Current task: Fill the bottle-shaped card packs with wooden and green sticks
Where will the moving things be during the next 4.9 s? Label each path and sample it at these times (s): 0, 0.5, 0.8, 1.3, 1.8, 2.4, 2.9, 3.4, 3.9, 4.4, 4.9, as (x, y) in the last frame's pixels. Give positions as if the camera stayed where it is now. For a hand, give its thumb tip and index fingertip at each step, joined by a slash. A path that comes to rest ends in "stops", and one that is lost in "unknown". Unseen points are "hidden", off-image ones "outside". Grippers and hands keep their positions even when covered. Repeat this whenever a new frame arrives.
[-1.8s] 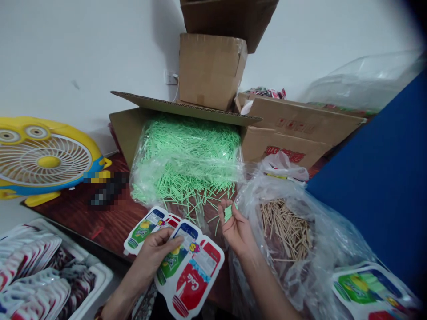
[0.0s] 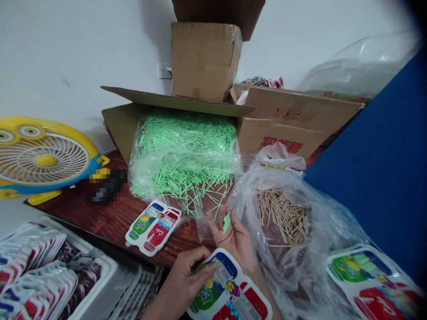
bottle-shaped card pack: (228, 292) (226, 292) (225, 294) (222, 295) (208, 290) (200, 286) (201, 287) (200, 286) (212, 288) (219, 289) (218, 283)
bunch of green sticks: (227, 221) (226, 222) (225, 223) (224, 223) (215, 207) (208, 214) (216, 214) (212, 217) (229, 228) (227, 235) (211, 249)
left hand: (218, 263)/(212, 277) (218, 263)/(213, 276) (216, 264)/(212, 278) (213, 263)/(207, 278) (201, 260)/(193, 275) (194, 258)/(187, 273) (195, 258)/(189, 270) (195, 257)/(192, 268) (203, 253)/(202, 268) (210, 251)/(210, 261) (210, 244)/(210, 249)
right hand: (228, 211)/(232, 209) (229, 212)/(231, 211) (228, 212)/(231, 211) (227, 215)/(227, 214) (221, 214)/(213, 210) (215, 215)/(210, 217) (212, 210)/(210, 209) (209, 219)/(207, 214) (232, 220)/(231, 216) (224, 235)/(222, 232) (218, 250)/(209, 221)

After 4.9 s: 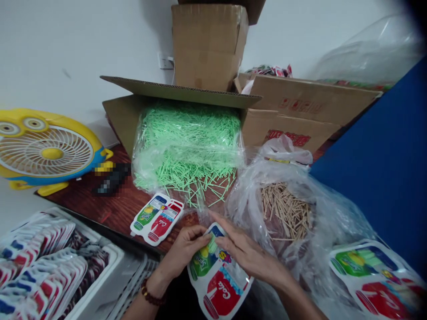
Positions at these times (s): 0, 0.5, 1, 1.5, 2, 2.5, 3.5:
bottle-shaped card pack: (220, 273) (221, 249) (225, 248) (231, 248) (239, 257) (244, 275) (261, 271)
bunch of green sticks: (214, 241) (215, 236) (217, 233) (221, 234) (227, 242) hidden hidden
left hand: (213, 236)/(212, 241) (211, 228)/(213, 231) (223, 244)/(224, 237) (226, 240)/(228, 237) (246, 254)/(241, 238) (248, 263)/(248, 262) (265, 257)/(258, 260)
right hand: (221, 241)/(212, 214) (228, 232)/(219, 217) (231, 230)/(222, 225) (235, 233)/(234, 235) (240, 240)/(244, 245) (248, 253)/(250, 259) (268, 250)/(267, 253)

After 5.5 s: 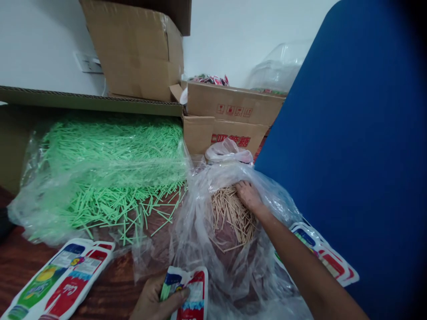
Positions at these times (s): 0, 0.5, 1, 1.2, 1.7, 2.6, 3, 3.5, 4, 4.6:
bottle-shaped card pack: (185, 295) (178, 309) outside outside outside outside outside outside outside outside
bunch of wooden sticks: hidden hidden (226, 229) (228, 228) (225, 231) (239, 233) (228, 238) (219, 263) (209, 275) (186, 302)
left hand: (190, 289)/(181, 300) (185, 298)/(180, 306) (183, 309)/(176, 319) (183, 307)/(178, 314) (183, 309)/(176, 318) (182, 307)/(177, 314) (182, 305)/(179, 312) (189, 319)/outside outside (182, 302)/(183, 294)
right hand: (239, 190)/(235, 188) (239, 197)/(238, 203) (228, 222)/(225, 227) (228, 223)/(226, 220) (224, 226)/(221, 229) (237, 233)/(234, 232) (228, 234)/(225, 238) (221, 256)/(221, 251) (208, 272)/(206, 266) (194, 280)/(183, 261)

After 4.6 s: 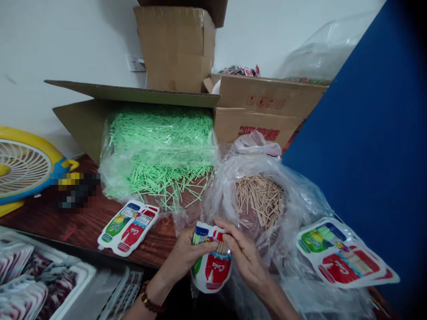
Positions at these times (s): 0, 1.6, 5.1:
bottle-shaped card pack: (211, 258) (206, 249) (331, 243)
bunch of wooden sticks: (222, 246) (216, 239) hidden
left hand: (218, 246)/(218, 242) (206, 245)/(204, 240) unknown
right hand: (228, 233)/(218, 220) (210, 251)/(208, 236) unknown

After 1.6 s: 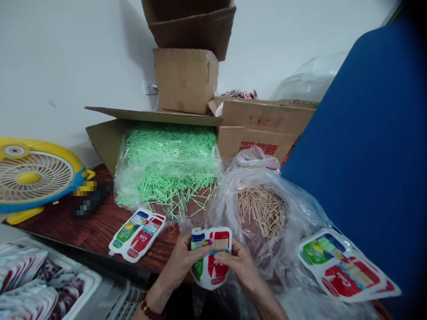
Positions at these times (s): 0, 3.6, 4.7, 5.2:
bottle-shaped card pack: (211, 257) (331, 255) stops

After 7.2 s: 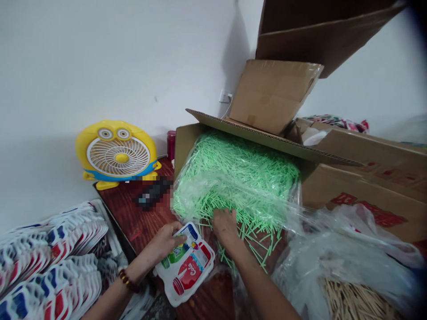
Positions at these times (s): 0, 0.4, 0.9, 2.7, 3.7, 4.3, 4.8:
bottle-shaped card pack: (185, 264) (186, 263) (184, 263) outside outside outside outside
bunch of green sticks: hidden (225, 214) (245, 228) (254, 257) outside outside outside
left hand: (186, 236)/(185, 237) (187, 238)/(184, 239) (189, 239)/(185, 240) outside outside outside outside
right hand: (219, 217)/(215, 217) (220, 217)/(217, 217) (241, 223)/(237, 226) (252, 260)/(246, 257) outside/(287, 306) outside outside/(269, 308)

